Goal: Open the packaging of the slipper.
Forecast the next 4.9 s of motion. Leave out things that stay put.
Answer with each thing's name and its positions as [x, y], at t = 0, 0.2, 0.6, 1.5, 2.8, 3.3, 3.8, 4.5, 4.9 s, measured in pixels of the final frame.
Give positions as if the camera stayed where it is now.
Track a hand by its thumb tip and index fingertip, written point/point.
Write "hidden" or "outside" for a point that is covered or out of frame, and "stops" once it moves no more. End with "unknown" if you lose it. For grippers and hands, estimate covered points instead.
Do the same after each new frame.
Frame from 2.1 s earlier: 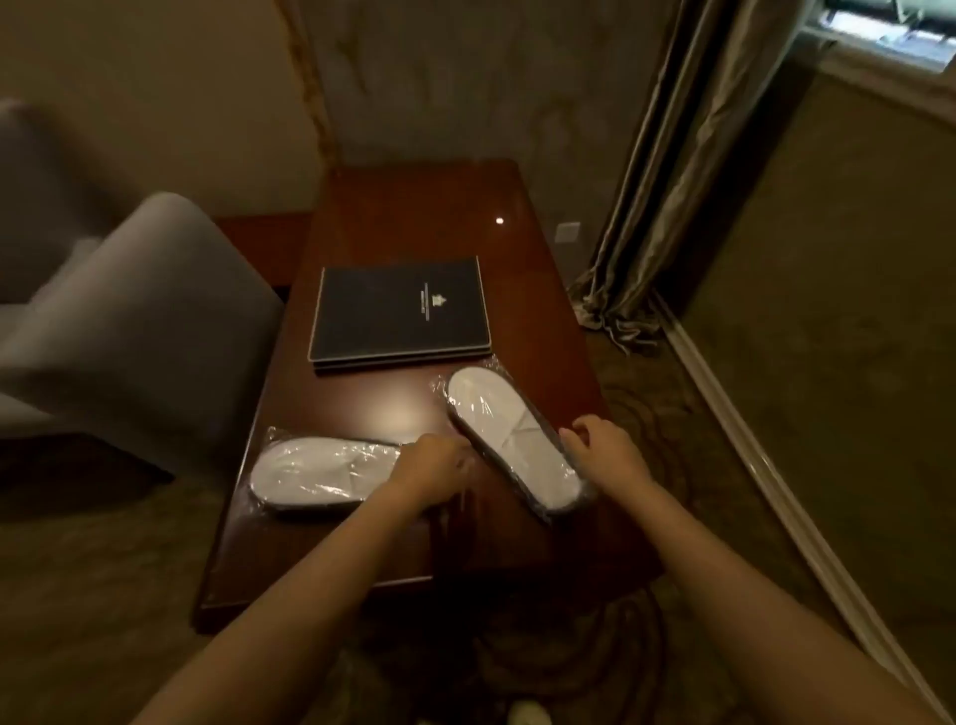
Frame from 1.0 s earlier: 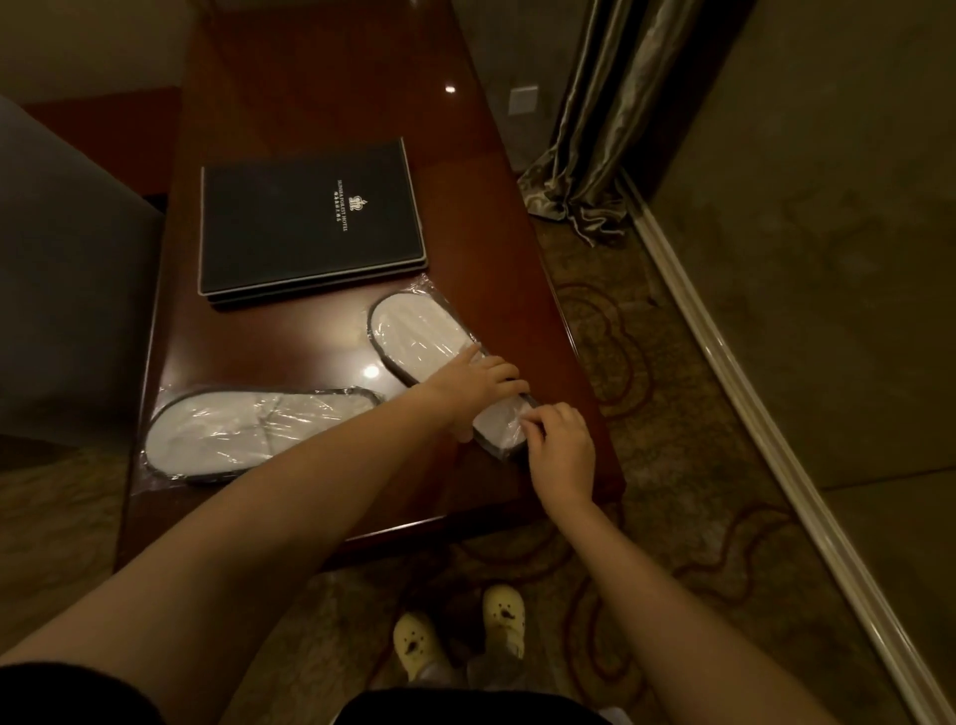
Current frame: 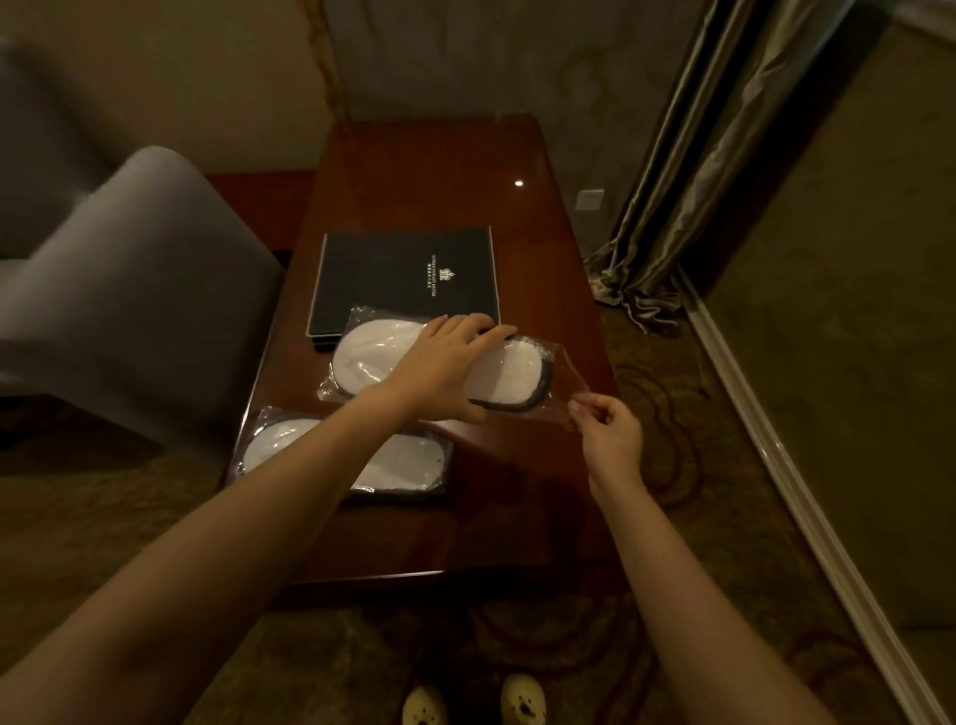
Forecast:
white slipper with dark trim and creased upper: [441, 366] [403, 367] [380, 369] [354, 352] [481, 301] [436, 285] [416, 300] [401, 297] [383, 283]
stacked pair of white slippers: [358, 462] [358, 462] [358, 462] [358, 462] [358, 462] [358, 462] [358, 462] [343, 455] [341, 449]
clear plastic wrapper: [451, 369] [417, 370] [388, 370] [300, 337] [368, 293] [362, 313] [326, 319] [280, 302] [280, 302]
clear plastic wrapper: [358, 462] [358, 462] [358, 462] [358, 462] [358, 462] [358, 462] [358, 462] [340, 454] [338, 448]
left hand: [487, 411]/[508, 322] [463, 412]/[479, 323] [433, 403]/[439, 307] [363, 393]/[380, 300] [421, 350]/[421, 293] [435, 366]/[416, 310] [412, 372]/[391, 313] [380, 505]/[408, 416] [384, 490]/[406, 408]
right hand: [574, 404]/[576, 396] [562, 366]/[572, 356] [480, 351]/[480, 346] [430, 335]/[432, 313] [514, 324]/[527, 306] [475, 320]/[488, 311] [460, 339]/[480, 329] [456, 354]/[454, 328] [435, 439]/[448, 420]

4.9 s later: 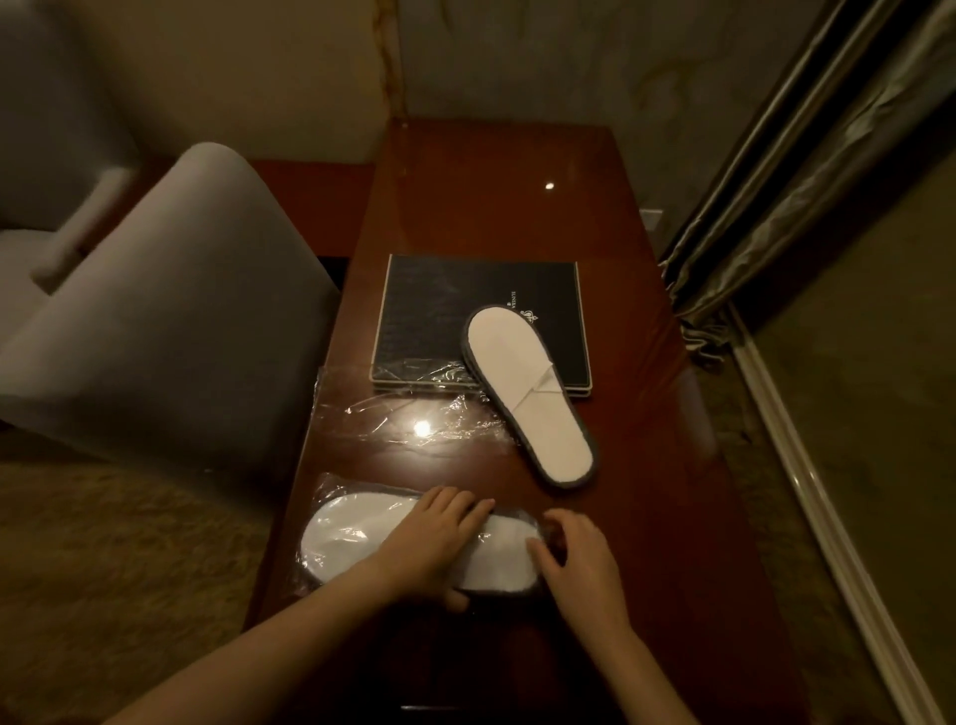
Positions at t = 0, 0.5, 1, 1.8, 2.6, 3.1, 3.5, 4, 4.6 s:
stacked pair of white slippers: [421, 544] [427, 487] [421, 460] [445, 467] [488, 480] [512, 468] [528, 454] [557, 469] [631, 467]
clear plastic wrapper: [418, 543] [428, 485] [447, 452] [450, 462] [462, 475] [459, 459] [455, 455] [451, 456] [438, 479]
left hand: [467, 596]/[490, 488] [495, 525]/[493, 413] [484, 495]/[469, 382] [503, 506]/[493, 389] [496, 521]/[506, 409] [498, 503]/[518, 391] [479, 408]/[494, 378] [485, 416]/[503, 398] [468, 426]/[477, 426]
right hand: [530, 538]/[542, 511] [552, 441]/[546, 443] [582, 412]/[583, 394] [544, 418]/[548, 396] [530, 438]/[528, 427] [545, 437]/[550, 430] [554, 415]/[556, 408] [555, 435]/[554, 428] [630, 426]/[629, 426]

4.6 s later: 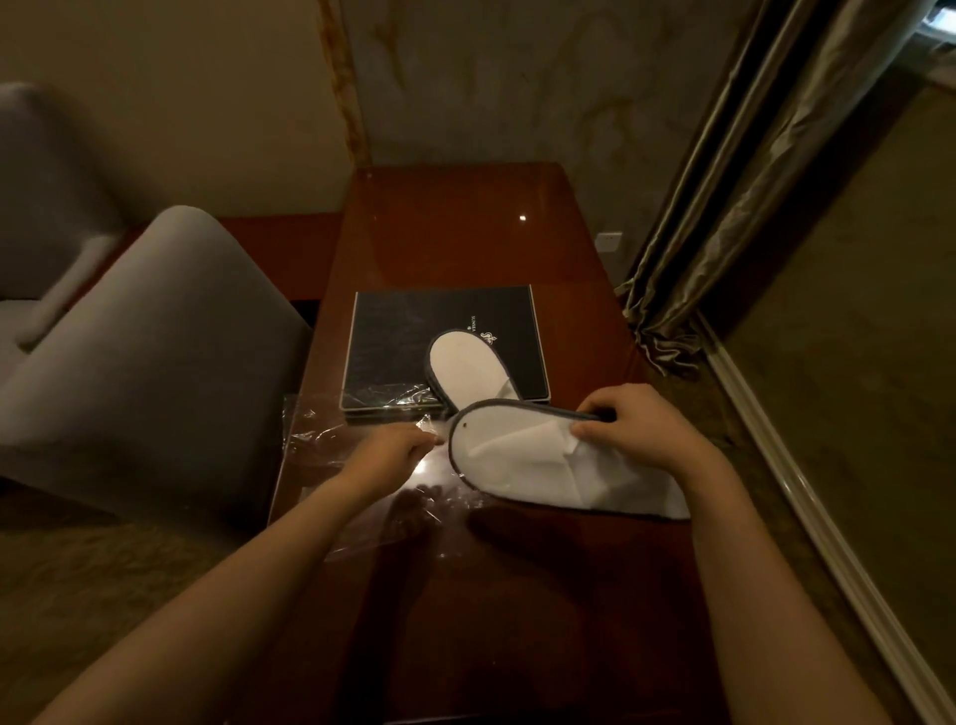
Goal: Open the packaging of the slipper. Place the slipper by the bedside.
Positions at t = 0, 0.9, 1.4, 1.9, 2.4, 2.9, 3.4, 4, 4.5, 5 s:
white slipper with dark trim and creased upper: [481, 383] [481, 383] [499, 400] [502, 394] [399, 340] outside outside outside outside outside
stacked pair of white slippers: [571, 462] [580, 399] [571, 382] [565, 377] [489, 299] [113, 401] outside outside outside outside
clear plastic wrapper: [411, 499] [409, 538] [409, 538] [409, 538] [409, 538] [409, 538] hidden hidden hidden hidden
left hand: [429, 442]/[439, 442] [429, 475]/[439, 448] [480, 414]/[469, 426] [482, 399]/[474, 392] [385, 338]/[375, 329] outside outside outside outside outside
right hand: [569, 424]/[570, 425] [602, 377]/[603, 388] [590, 369]/[590, 383] [583, 364]/[584, 370] [515, 288]/[510, 296] [97, 392]/[114, 390] outside outside outside outside

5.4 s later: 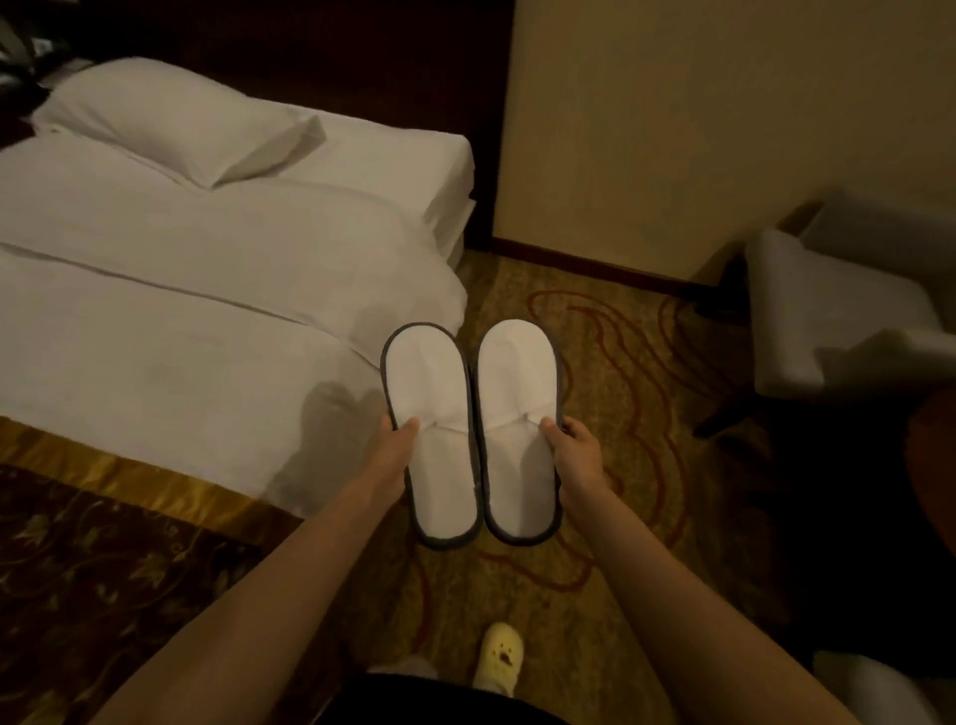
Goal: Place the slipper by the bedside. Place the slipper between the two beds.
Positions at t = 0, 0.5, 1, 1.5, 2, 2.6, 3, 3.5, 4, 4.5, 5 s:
white slipper with dark trim and creased upper: [433, 433] [416, 342] [400, 357] [436, 452] [434, 541] [429, 530] [402, 483] [273, 537] outside hidden hidden
stacked pair of white slippers: [518, 429] [481, 319] [446, 305] [453, 392] [452, 475] [439, 482] [433, 455] [433, 455] hidden hidden hidden
left hand: [420, 417]/[412, 405] [404, 330]/[397, 331] [389, 355]/[375, 358] [431, 457]/[416, 464] [430, 550]/[415, 557] [419, 536]/[404, 543] [397, 488]/[372, 475] [254, 558]/[216, 552] outside unknown
right hand: [546, 418]/[550, 417] [499, 312]/[502, 317] [456, 302]/[458, 306] [458, 386]/[457, 386] [453, 469]/[454, 465] [431, 474]/[422, 468] [392, 465]/[372, 471] [258, 499]/[229, 508] outside unknown

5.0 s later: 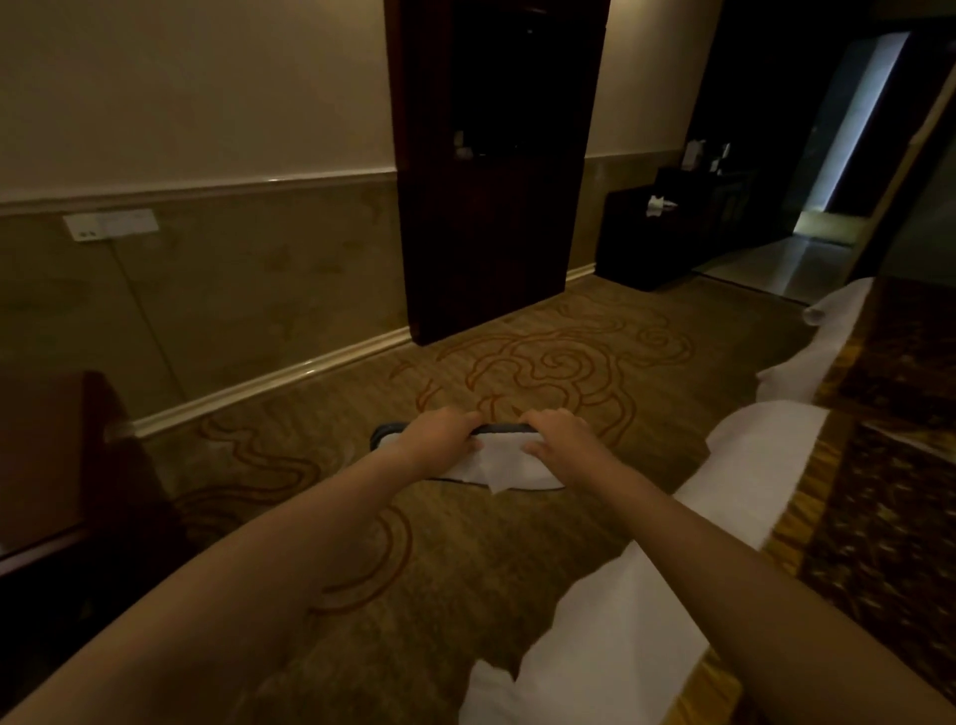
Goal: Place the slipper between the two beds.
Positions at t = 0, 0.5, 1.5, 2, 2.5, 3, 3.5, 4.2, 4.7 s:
white slipper with dark trim and creased upper: [487, 459] [475, 356] [583, 290] [648, 275] [716, 279] [801, 276] [886, 297] outside [947, 416]
left hand: [480, 435]/[478, 429] [469, 337]/[472, 339] [582, 279]/[582, 281] [647, 265]/[648, 269] [718, 270]/[723, 276] [804, 268]/[807, 274] [892, 290]/[894, 296] outside outside
right hand: [524, 435]/[519, 419] [501, 345]/[500, 337] [601, 284]/[601, 282] [663, 271]/[666, 270] [730, 277]/[735, 277] [817, 276]/[823, 277] [907, 297]/[912, 300] outside outside

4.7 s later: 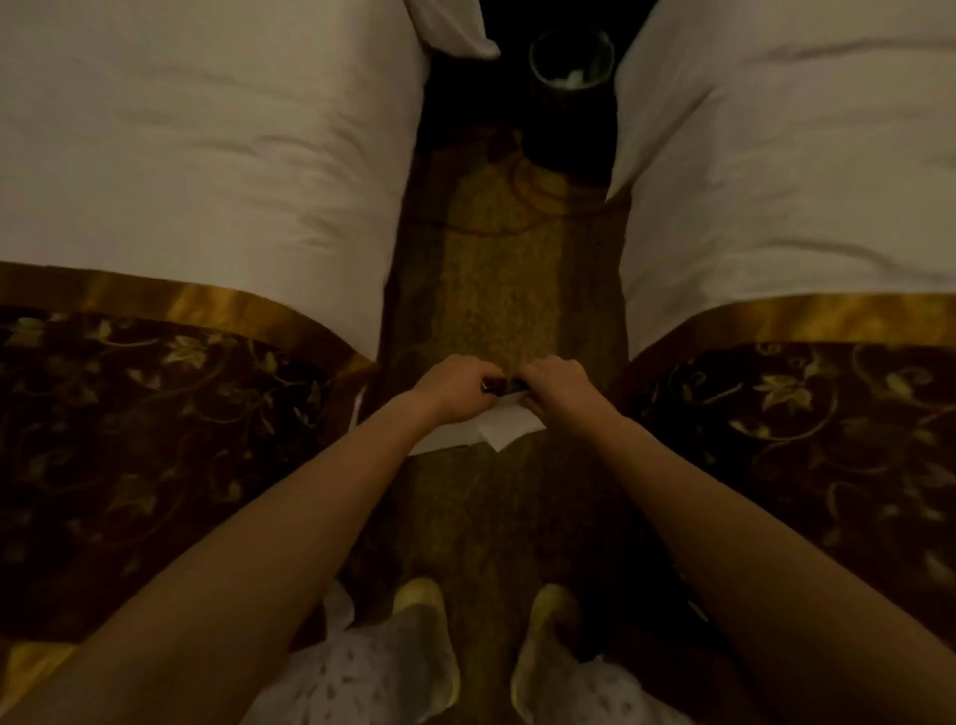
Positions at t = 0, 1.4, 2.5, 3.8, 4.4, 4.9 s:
white slipper with dark trim and creased upper: [478, 422] [477, 433] [490, 441] stops
left hand: [498, 393]/[506, 380] [458, 420]/[456, 416] [462, 427]/[455, 397] [474, 401]/[464, 370] [472, 394]/[463, 367] [469, 404]/[460, 378]
right hand: [520, 393]/[518, 382] [489, 370]/[492, 348] [493, 435]/[487, 427] [520, 403]/[533, 373] [522, 399]/[526, 365] [519, 402]/[536, 374]

